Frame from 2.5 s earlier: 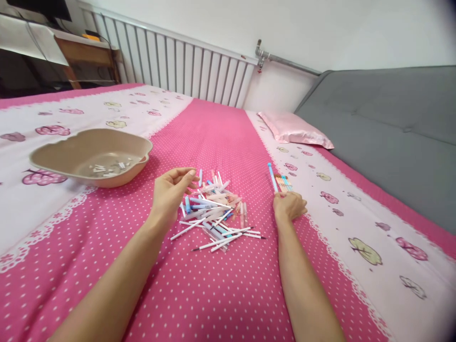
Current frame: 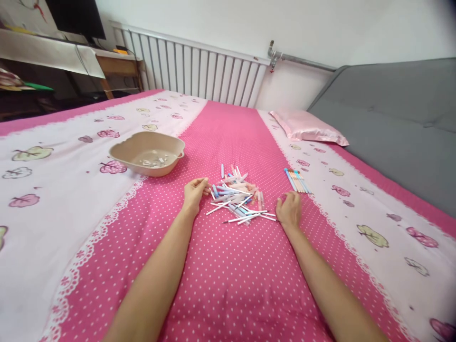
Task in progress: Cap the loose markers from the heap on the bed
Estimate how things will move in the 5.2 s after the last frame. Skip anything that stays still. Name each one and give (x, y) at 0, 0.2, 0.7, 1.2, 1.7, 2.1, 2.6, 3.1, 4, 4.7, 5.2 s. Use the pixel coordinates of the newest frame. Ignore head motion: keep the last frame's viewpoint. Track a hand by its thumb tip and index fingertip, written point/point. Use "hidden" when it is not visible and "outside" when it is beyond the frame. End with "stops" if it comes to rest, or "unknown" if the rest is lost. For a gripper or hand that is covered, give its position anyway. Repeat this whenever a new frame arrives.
left hand: (210, 178)/(209, 181) (209, 188)/(207, 188) (200, 213)/(202, 207) (203, 223)/(206, 214) (205, 224)/(207, 219) (208, 223)/(209, 219) (208, 221)/(209, 218) (205, 220)/(208, 216) (219, 225)/(217, 209) (218, 227)/(218, 211) (213, 224)/(217, 216)
right hand: (281, 198)/(283, 194) (280, 203)/(280, 198) (280, 211)/(275, 207) (272, 214)/(274, 207) (264, 218)/(268, 206) (263, 217)/(267, 207) (263, 217)/(266, 208) (263, 218)/(266, 209) (233, 183)/(240, 176) (216, 185)/(220, 182) (217, 211)/(215, 198)

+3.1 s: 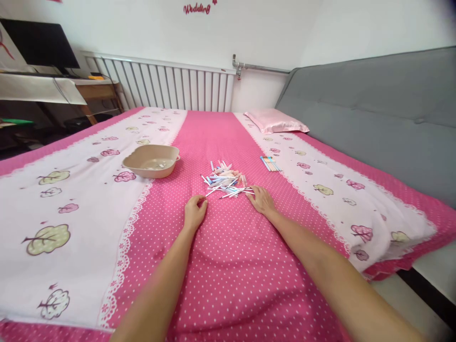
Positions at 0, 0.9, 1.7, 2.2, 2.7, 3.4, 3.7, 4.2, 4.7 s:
pale blue marker cap: hidden hidden hidden hidden hidden (180, 192) (184, 190) (204, 193) (208, 192)
white marker with dark red tip: hidden hidden hidden (201, 184) (201, 184) (200, 184) (207, 169) (226, 167) (220, 177)
left hand: (206, 201)/(207, 199) (216, 203)/(213, 193) (216, 205)/(214, 195) (212, 202)/(214, 197) unknown
right hand: (247, 194)/(249, 188) (221, 174)/(226, 168) (209, 178)/(212, 176) (213, 192)/(210, 184) (203, 213)/(198, 201) (204, 190)/(202, 190) (212, 173)/(208, 172) (237, 160)/(234, 160) (231, 164)/(227, 163)

